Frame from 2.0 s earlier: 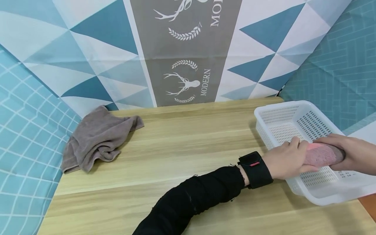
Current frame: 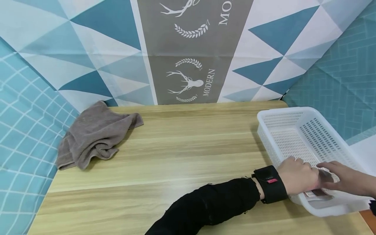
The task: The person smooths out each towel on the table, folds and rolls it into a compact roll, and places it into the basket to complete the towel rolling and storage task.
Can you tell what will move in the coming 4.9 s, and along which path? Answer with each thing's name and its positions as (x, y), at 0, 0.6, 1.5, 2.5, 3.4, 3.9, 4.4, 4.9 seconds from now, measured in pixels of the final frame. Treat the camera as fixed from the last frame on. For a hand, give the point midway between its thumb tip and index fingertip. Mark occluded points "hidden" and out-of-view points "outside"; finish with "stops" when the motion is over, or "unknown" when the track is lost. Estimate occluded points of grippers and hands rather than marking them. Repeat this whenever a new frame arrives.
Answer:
brown towel with pink pattern: (322, 181) (302, 174) (287, 150) stops
plain gray-brown towel: (96, 134) (96, 134) (96, 134) (96, 134) (96, 134) (99, 133) (117, 132) (127, 131)
left hand: (312, 183) (278, 148) (220, 142) (176, 146) (128, 140) (121, 140) (137, 144) (117, 141)

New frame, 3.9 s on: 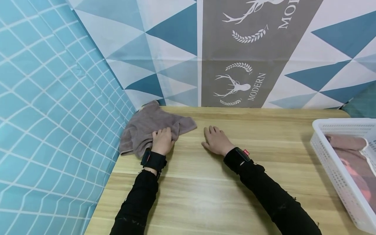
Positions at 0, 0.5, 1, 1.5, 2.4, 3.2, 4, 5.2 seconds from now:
plain gray-brown towel: (152, 127) (167, 128) (176, 128) (198, 131) (214, 131) (204, 129) (220, 133) (223, 149)
left hand: (169, 136) (184, 141) (166, 136) (154, 129) (181, 138) (146, 126) (149, 132) (152, 151)
right hand: (200, 136) (205, 140) (227, 138) (253, 133) (199, 143) (250, 132) (288, 124) (277, 163)

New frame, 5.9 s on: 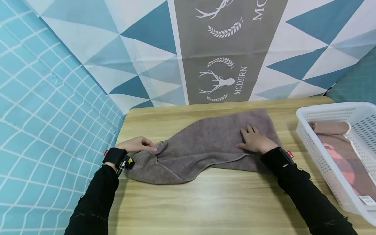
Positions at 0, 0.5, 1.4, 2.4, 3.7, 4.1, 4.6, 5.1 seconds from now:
plain gray-brown towel: (206, 145) (203, 139) (207, 139) (202, 145) (199, 142) (198, 140) (197, 137) (197, 132)
left hand: (150, 150) (125, 122) (138, 150) (110, 173) (97, 147) (95, 139) (98, 127) (110, 120)
right hand: (237, 137) (244, 137) (251, 157) (289, 172) (298, 164) (311, 157) (298, 130) (282, 113)

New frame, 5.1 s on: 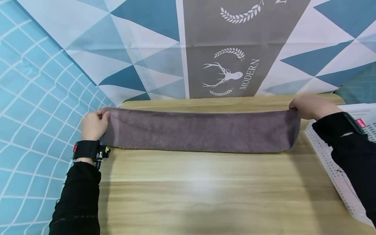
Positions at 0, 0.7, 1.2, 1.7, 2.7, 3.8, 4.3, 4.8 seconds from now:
plain gray-brown towel: (200, 131) (198, 132) (198, 132) (200, 131) (199, 132) (200, 129) (208, 131) (213, 132)
left hand: (100, 117) (153, 132) (141, 132) (140, 132) (131, 134) (109, 141) (118, 142) (125, 147)
right hand: (295, 113) (227, 132) (270, 134) (287, 143) (291, 145) (194, 138) (158, 140) (124, 131)

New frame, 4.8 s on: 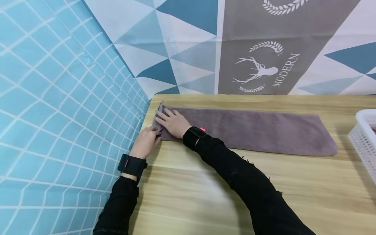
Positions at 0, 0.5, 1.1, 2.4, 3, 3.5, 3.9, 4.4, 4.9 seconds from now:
plain gray-brown towel: (240, 129) (243, 131) (242, 131) (247, 132) (250, 131) (252, 130) (252, 130) (247, 129) (247, 129)
left hand: (156, 136) (153, 132) (152, 131) (166, 132) (177, 134) (182, 131) (185, 130) (185, 132) (192, 135)
right hand: (156, 121) (162, 120) (159, 116) (173, 112) (175, 110) (185, 108) (193, 109) (185, 105) (192, 105)

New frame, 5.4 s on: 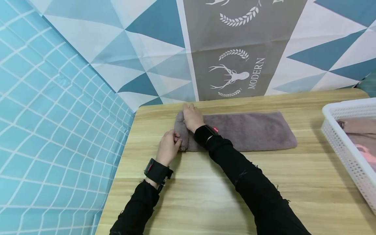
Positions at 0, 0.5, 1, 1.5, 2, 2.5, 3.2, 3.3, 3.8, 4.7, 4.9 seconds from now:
plain gray-brown towel: (232, 131) (231, 131) (226, 131) (227, 131) (230, 129) (230, 130) (222, 132) (220, 132) (222, 133) stops
left hand: (176, 139) (174, 138) (174, 142) (185, 142) (194, 143) (188, 136) (181, 138) (182, 139) (198, 142) (199, 138) (197, 136)
right hand: (181, 114) (178, 116) (171, 114) (179, 111) (184, 113) (182, 115) (178, 118) (179, 117) (193, 118) (189, 119) (190, 119)

